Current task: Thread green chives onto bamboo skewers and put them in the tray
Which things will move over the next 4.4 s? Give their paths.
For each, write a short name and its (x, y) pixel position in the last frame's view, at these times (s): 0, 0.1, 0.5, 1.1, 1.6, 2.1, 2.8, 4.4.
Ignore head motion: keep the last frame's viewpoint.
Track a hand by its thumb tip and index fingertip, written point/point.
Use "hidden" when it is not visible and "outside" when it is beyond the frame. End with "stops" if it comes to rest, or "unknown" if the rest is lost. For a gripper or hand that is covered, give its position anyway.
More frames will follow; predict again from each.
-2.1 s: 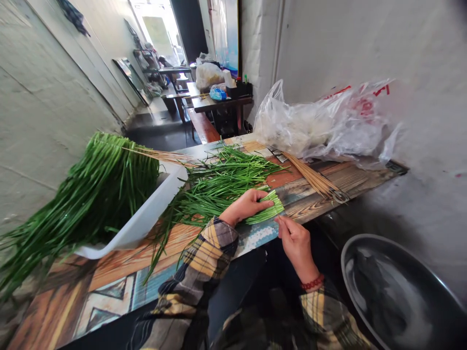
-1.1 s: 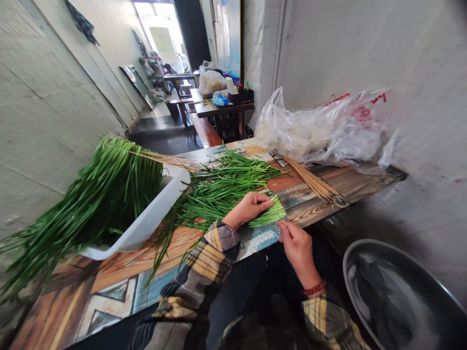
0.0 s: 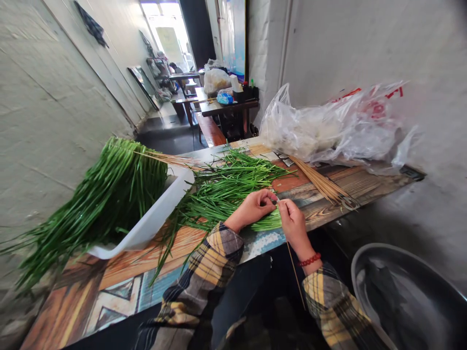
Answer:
bamboo skewer threaded with green chives: (268, 220) (268, 220) (269, 219) (269, 217) (268, 218) (268, 210) (260, 201) (262, 206)
left hand: (276, 208)/(277, 203) (276, 208)/(277, 203) (269, 194)/(271, 194) (259, 186)/(262, 188) (262, 189)/(265, 191) (270, 197)/(269, 204) (266, 182)/(268, 180) unknown
right hand: (281, 203)/(276, 209) (281, 203)/(276, 210) (283, 204)/(278, 212) (293, 205)/(278, 210) (285, 204)/(280, 213) (288, 205)/(278, 215) (276, 208)/(271, 212) (277, 211)/(273, 219)

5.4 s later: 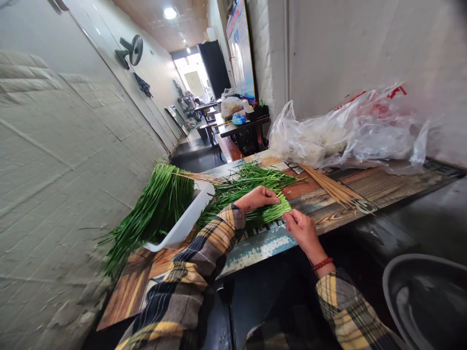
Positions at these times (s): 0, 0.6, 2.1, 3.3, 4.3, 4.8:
bamboo skewer threaded with green chives: (273, 210) (272, 210) (268, 224) stops
left hand: (283, 203)/(275, 207) (281, 200)/(277, 204) (260, 196)/(264, 195) (274, 209)/(276, 212) stops
right hand: (285, 214)/(285, 223) (285, 214)/(285, 224) (280, 212)/(280, 216) (281, 214)/(279, 213) stops

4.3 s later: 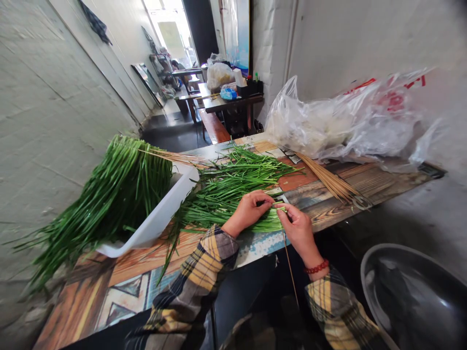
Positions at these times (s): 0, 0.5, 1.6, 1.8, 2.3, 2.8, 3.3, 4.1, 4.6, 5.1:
left hand: (272, 204)/(276, 206) (272, 203)/(276, 207) (270, 205)/(275, 209) (270, 207)/(275, 210) (260, 195)/(267, 195) (264, 202)/(266, 203) (266, 200)/(269, 200) (271, 204)/(275, 207) stops

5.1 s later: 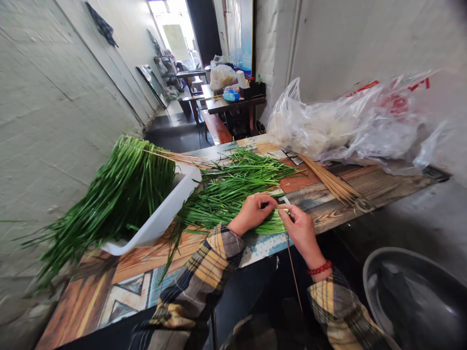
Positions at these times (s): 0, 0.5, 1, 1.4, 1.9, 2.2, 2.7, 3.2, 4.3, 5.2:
bamboo skewer threaded with green chives: (270, 225) (270, 225) (271, 224) (271, 224) (272, 222) (274, 220) (263, 191) (224, 132) (259, 132) (222, 181)
left hand: (274, 205)/(278, 208) (274, 206)/(280, 209) (273, 205)/(278, 207) (273, 207)/(279, 210) (274, 204)/(281, 205) (278, 208)/(279, 212) (264, 178)/(263, 180) (217, 83)/(224, 106) (228, 198)/(225, 192) (229, 165)/(234, 160)
right hand: (280, 211)/(277, 210) (280, 211)/(277, 210) (281, 210)/(281, 205) (281, 211)/(281, 207) (294, 207)/(285, 204) (299, 208)/(287, 202) (284, 196)/(278, 200) (263, 120)/(257, 139) (289, 66)/(286, 74) (266, 133)/(254, 138)

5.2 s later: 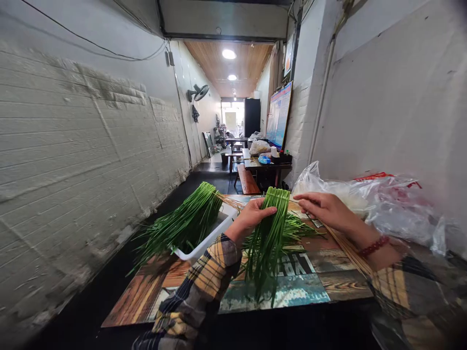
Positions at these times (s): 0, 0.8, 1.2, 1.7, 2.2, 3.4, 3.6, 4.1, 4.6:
bamboo skewer threaded with green chives: (272, 219) (255, 220) (194, 216) (195, 207) (196, 207) (197, 205) (197, 207) (198, 208) (196, 212)
left hand: (280, 211)/(279, 209) (254, 251)/(255, 241) (194, 233)/(194, 231) (183, 218)/(177, 206) (199, 220)/(191, 206) (200, 219)/(196, 206) (200, 220)/(196, 206) (205, 218)/(202, 206) (206, 230)/(206, 218)
right hand: (300, 200)/(292, 200) (286, 199)/(283, 201) (251, 215)/(248, 218) (229, 215)/(227, 220) (232, 220)/(230, 223) (236, 218)/(234, 221) (236, 218)/(234, 222) (243, 218)/(241, 220) (247, 229)/(245, 231)

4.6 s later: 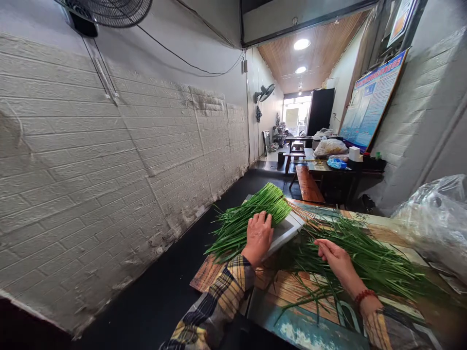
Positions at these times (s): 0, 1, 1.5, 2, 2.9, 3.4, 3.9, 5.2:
bamboo skewer threaded with green chives: (263, 207) (265, 200) (265, 200) (262, 202) (261, 203) (269, 205) (297, 230) (380, 323)
left hand: (272, 229)/(272, 216) (267, 211)/(266, 202) (267, 209)/(266, 201) (267, 211)/(266, 204) (267, 213)/(267, 203) (273, 211)/(269, 198) (308, 221)/(297, 228) (388, 273)/(379, 278)
right hand: (319, 244)/(314, 244) (312, 220)/(305, 221) (308, 217)/(305, 224) (306, 220)/(305, 226) (307, 223)/(306, 228) (325, 248)/(320, 248) (353, 291)/(341, 285) (424, 326)/(412, 329)

